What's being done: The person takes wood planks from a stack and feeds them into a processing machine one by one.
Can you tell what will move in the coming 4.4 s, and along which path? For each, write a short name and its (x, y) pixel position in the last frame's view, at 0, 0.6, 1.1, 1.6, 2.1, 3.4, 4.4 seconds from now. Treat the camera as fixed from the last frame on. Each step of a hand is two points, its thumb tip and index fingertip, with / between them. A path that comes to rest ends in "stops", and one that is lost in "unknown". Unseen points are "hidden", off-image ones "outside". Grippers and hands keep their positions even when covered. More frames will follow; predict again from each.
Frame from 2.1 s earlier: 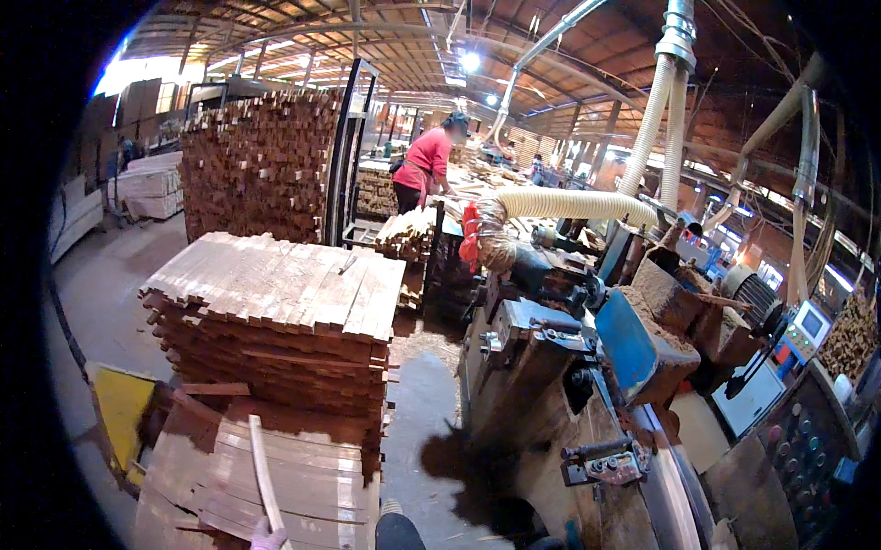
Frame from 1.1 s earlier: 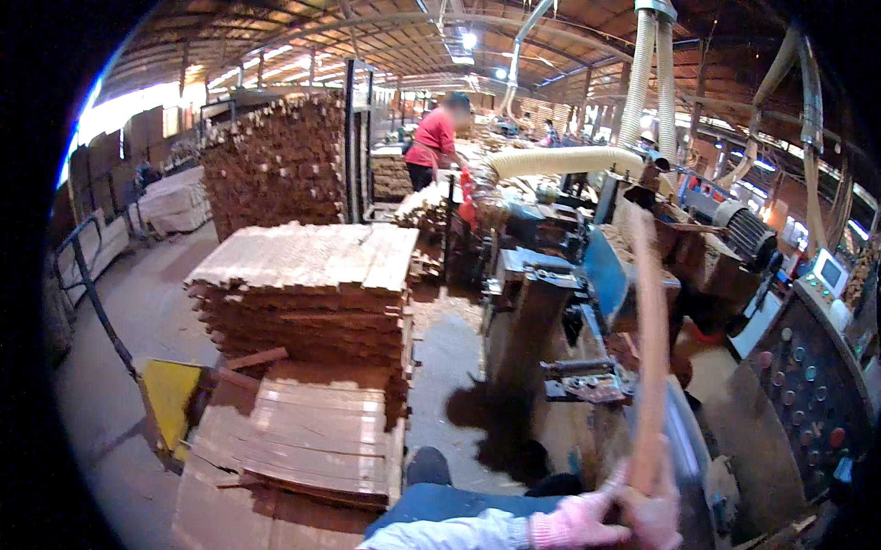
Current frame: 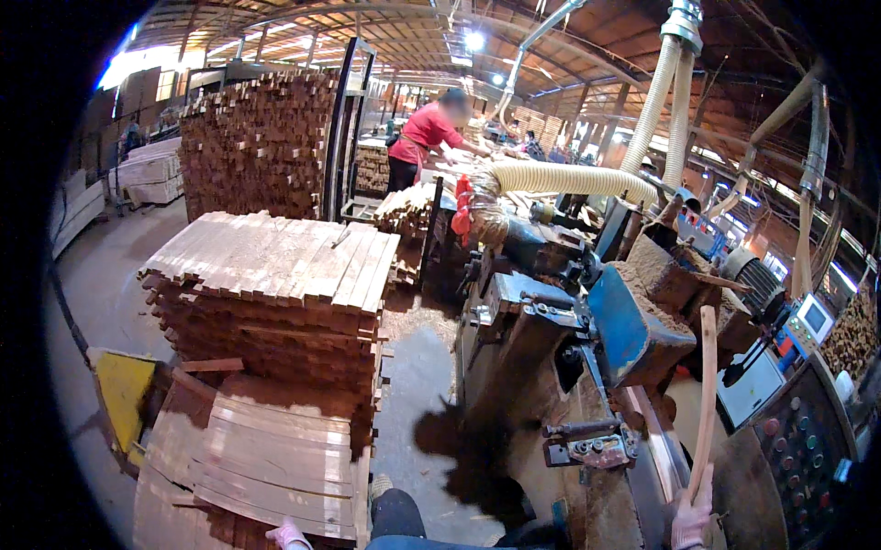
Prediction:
curved wood plank: (655, 443) (638, 406) hidden hidden hidden hidden hidden
curved wood plank: (708, 406) (666, 487) (662, 448) hidden hidden hidden hidden
curved wood plank: (273, 517) (266, 525) (316, 495) (655, 505) (669, 527) (662, 466) (676, 441)
curved wood plank: (273, 509) (267, 520) (316, 490) (658, 502) (721, 506) (667, 510) (729, 368)
curved wood plank: hidden hidden hidden hidden hidden (260, 510) (258, 458)
curved wood plank: hidden hidden hidden hidden hidden (264, 507) (278, 469)
left hand: (281, 517)/(268, 528) (268, 511)/(271, 515) (341, 504)/(337, 499) outside/(630, 524) (430, 507)/(425, 503) (266, 499)/(276, 505) (306, 486)/(285, 476)
right hand: (685, 494)/(708, 470) outside/(689, 534) (620, 499)/(631, 475) outside outside outside (689, 457)/(718, 444)

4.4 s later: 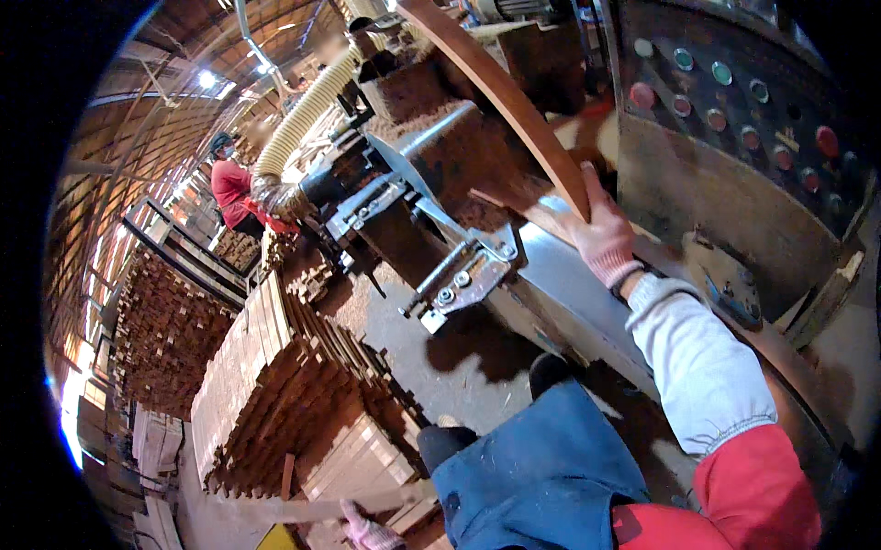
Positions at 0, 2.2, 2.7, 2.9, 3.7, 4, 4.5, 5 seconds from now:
curved wood plank: (328, 509) (662, 311) (544, 223) (530, 223) hidden hidden hidden hidden
curved wood plank: (328, 505) (703, 278) (528, 128) (588, 216) (621, 265) (551, 224) hidden hidden
curved wood plank: hidden hidden hidden (377, 518) (384, 521) (367, 505) (477, 287) (626, 292)
curved wood plank: hidden hidden hidden (373, 512) (377, 515) (354, 504) (467, 294) (679, 222)
left hand: (346, 499)/(342, 504) (496, 400)/(492, 381) (388, 492)/(394, 496) (385, 504)/(398, 509) (373, 516)/(386, 512) (373, 499)/(376, 494) (542, 366)/(539, 342) (398, 432)/(401, 424)
right hand: (565, 213)/(596, 169) (754, 406)/(768, 358) (601, 245)/(609, 197) (680, 331)/(678, 277) (705, 336)/(690, 304) (603, 247)/(590, 225) (626, 388)/(611, 325) (744, 366)/(761, 321)

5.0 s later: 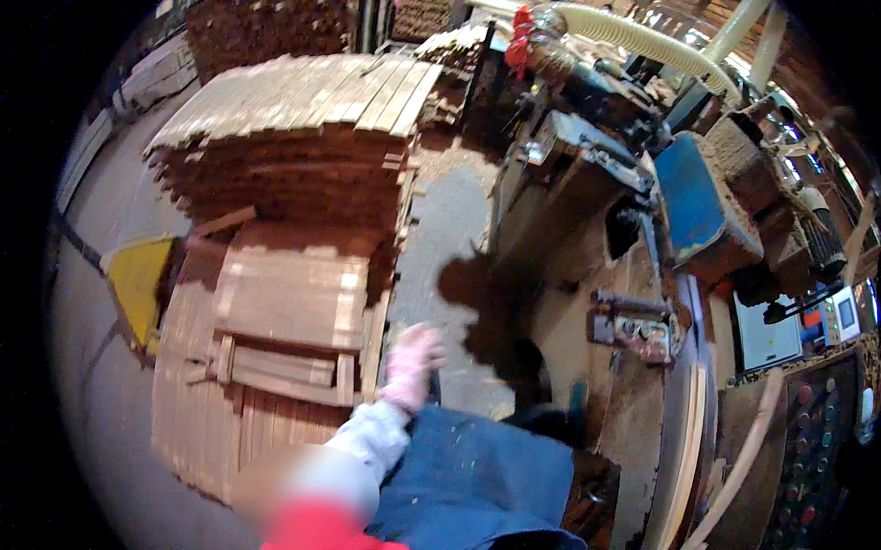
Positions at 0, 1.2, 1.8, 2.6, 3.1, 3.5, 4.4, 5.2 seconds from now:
curved wood plank: (687, 454) (688, 298) hidden hidden hidden hidden hidden hidden
curved wood plank: (743, 461) (695, 418) (726, 359) hidden hidden hidden hidden hidden
curved wood plank: (286, 341) (277, 345) (473, 328) (686, 454) (691, 347) (687, 304) hidden hidden
curved wood plank: (286, 330) (278, 338) (504, 368) (750, 465) (790, 343) (691, 459) (702, 330) (758, 357)
curved wood plank: hidden hidden hidden hidden hidden (289, 308) (286, 314) (300, 334)
left hand: (431, 337)/(432, 327) (290, 335)/(293, 335) (531, 407)/(515, 386) (510, 435)/(510, 423) (420, 385)/(421, 374) (330, 320)/(325, 322) (289, 319)/(294, 325) (327, 362)/(326, 350)
right hand: outside/(701, 544) (680, 511)/(698, 495) (594, 469)/(622, 427) (657, 546)/(693, 532) (701, 425)/(723, 405) outside (701, 401)/(711, 386) (697, 373)/(713, 355)

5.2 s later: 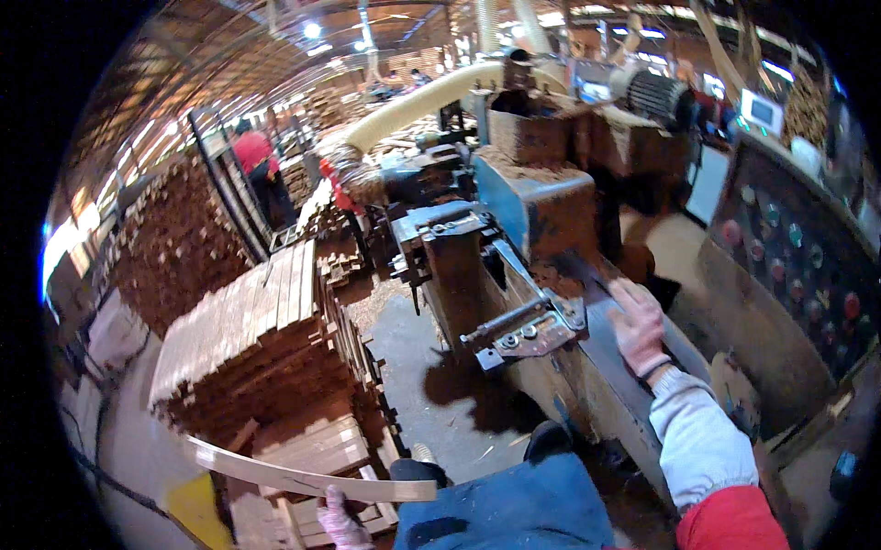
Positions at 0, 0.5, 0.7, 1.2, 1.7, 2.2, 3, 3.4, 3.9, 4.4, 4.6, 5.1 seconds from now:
curved wood plank: (310, 485) (564, 358) (676, 425) (610, 307) (581, 277) hidden hidden hidden hidden hidden hidden hidden
curved wood plank: (310, 481) (573, 355) (684, 421) (649, 207) (662, 392) (579, 285) hidden hidden hidden hidden hidden hidden
curved wood plank: hidden hidden hidden hidden (307, 481) (327, 487) (498, 347) (703, 394) (654, 324) (625, 297) hidden hidden
curved wood plank: hidden hidden hidden hidden (302, 471) (321, 477) (473, 364) (717, 382) (663, 244) (666, 404) (688, 401) (672, 389)
curved wood plank: hidden hidden hidden hidden (308, 463) (308, 463) (308, 463) (308, 463) (320, 461) (319, 479) (326, 476) (262, 490)
curved wood plank: hidden hidden hidden hidden (304, 456) (304, 456) (304, 456) (304, 456) (316, 453) (317, 473) (325, 470) (261, 485)
left hand: (332, 489)/(333, 484) (604, 440)/(600, 416) (589, 443)/(584, 422) (421, 477)/(421, 465) (352, 472)/(355, 478) (330, 470)/(338, 481) (565, 441)/(556, 414) (518, 432)/(511, 416) (334, 464)/(334, 469) (328, 471)/(332, 471) (330, 470)/(340, 469) (323, 491)/(325, 489)
right hand: (610, 321)/(611, 296) (647, 482)/(659, 429) (707, 522)/(725, 481) (663, 349)/(682, 315) (727, 495)/(735, 468) (664, 356)/(663, 332) (617, 457)/(614, 406) (752, 486)/(777, 457) (688, 345)/(707, 314) (717, 516)/(730, 486) (724, 517)/(739, 486) (730, 494)/(734, 465)

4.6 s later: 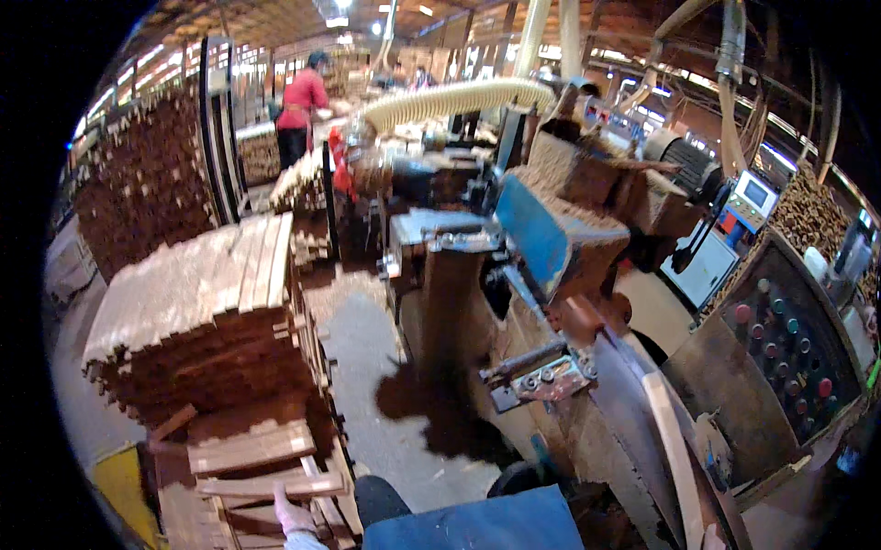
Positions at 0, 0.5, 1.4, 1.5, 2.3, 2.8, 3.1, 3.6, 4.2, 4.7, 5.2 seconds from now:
curved wood plank: (674, 454) (667, 443) (613, 335) hidden hidden hidden hidden hidden hidden hidden hidden
curved wood plank: (270, 488) (206, 507) (596, 413) (650, 440) (601, 340) (582, 312) hidden hidden hidden hidden hidden
curved wood plank: (270, 483) (207, 506) (623, 423) (665, 442) (624, 283) (660, 438) (622, 373) (591, 333) hidden hidden hidden
curved wood plank: hidden hidden (252, 462) (252, 462) (252, 462) (252, 462) (254, 463) (265, 467) (606, 421) (652, 404) (608, 345)
curved wood plank: hidden hidden (251, 453) (251, 453) (251, 453) (251, 453) (251, 455) (260, 460) (615, 423) (696, 368) (648, 346)
left hand: (276, 484)/(284, 481) (281, 519)/(279, 513) (626, 486)/(617, 465) (607, 489)/(600, 465) (437, 498)/(434, 487) (291, 475)/(295, 481) (272, 458)/(279, 468) (280, 461)/(284, 462) (607, 498)/(599, 471) (399, 520)/(395, 512) (457, 496)/(450, 484)
right hand: outside/(709, 526) (701, 533)/(705, 509) (658, 525)/(678, 486) (693, 540)/(706, 507) (647, 389)/(662, 358) (702, 526)/(709, 507) (664, 419)/(661, 399) (623, 385)/(629, 368) (657, 527)/(677, 491) (693, 479)/(714, 449) (667, 453)/(688, 419)

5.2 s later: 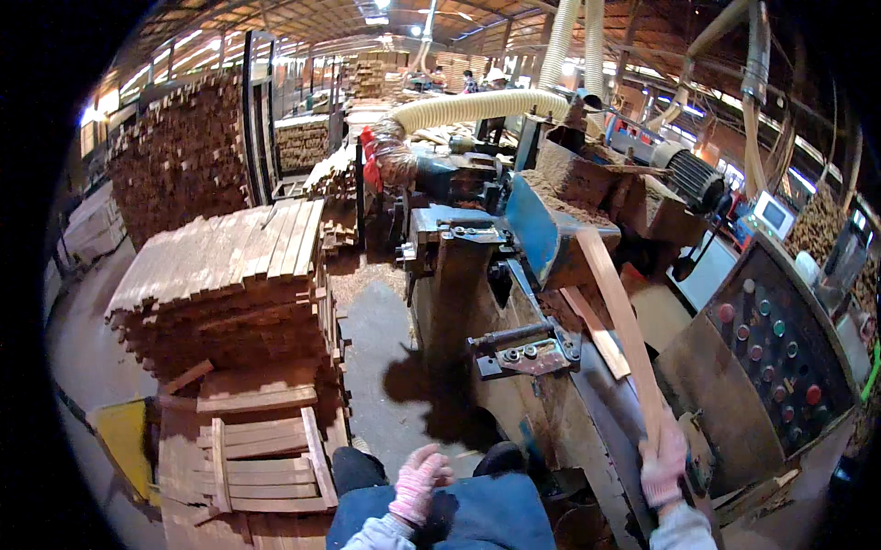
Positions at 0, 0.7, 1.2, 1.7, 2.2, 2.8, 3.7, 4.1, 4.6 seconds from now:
curved wood plank: (626, 330) (601, 370) (567, 311) hidden hidden hidden hidden hidden hidden
curved wood plank: (256, 403) (256, 403) (258, 406) (375, 370) (640, 461) (603, 359) hidden hidden hidden
curved wood plank: (256, 396) (256, 396) (256, 399) (377, 367) (668, 458) (655, 282) (637, 363) (561, 332) hidden
curved wood plank: hidden hidden hidden (255, 396) (255, 396) (255, 396) (259, 394) (279, 397) (572, 380)
left hand: (438, 458)/(434, 448) (299, 421)/(303, 422) (265, 400)/(271, 411) (467, 426)/(460, 422) (487, 470)/(482, 458) (420, 463)/(418, 454) (275, 389)/(276, 401) (313, 406)/(318, 411) (568, 474)/(567, 446)
right hand: (647, 447)/(669, 414) (639, 407)/(640, 389) (624, 353)/(628, 339) (494, 465)/(485, 420) outside/(694, 523) (648, 393)/(671, 367) (651, 410)/(657, 392) (561, 384)/(563, 349) (622, 511)/(641, 471)

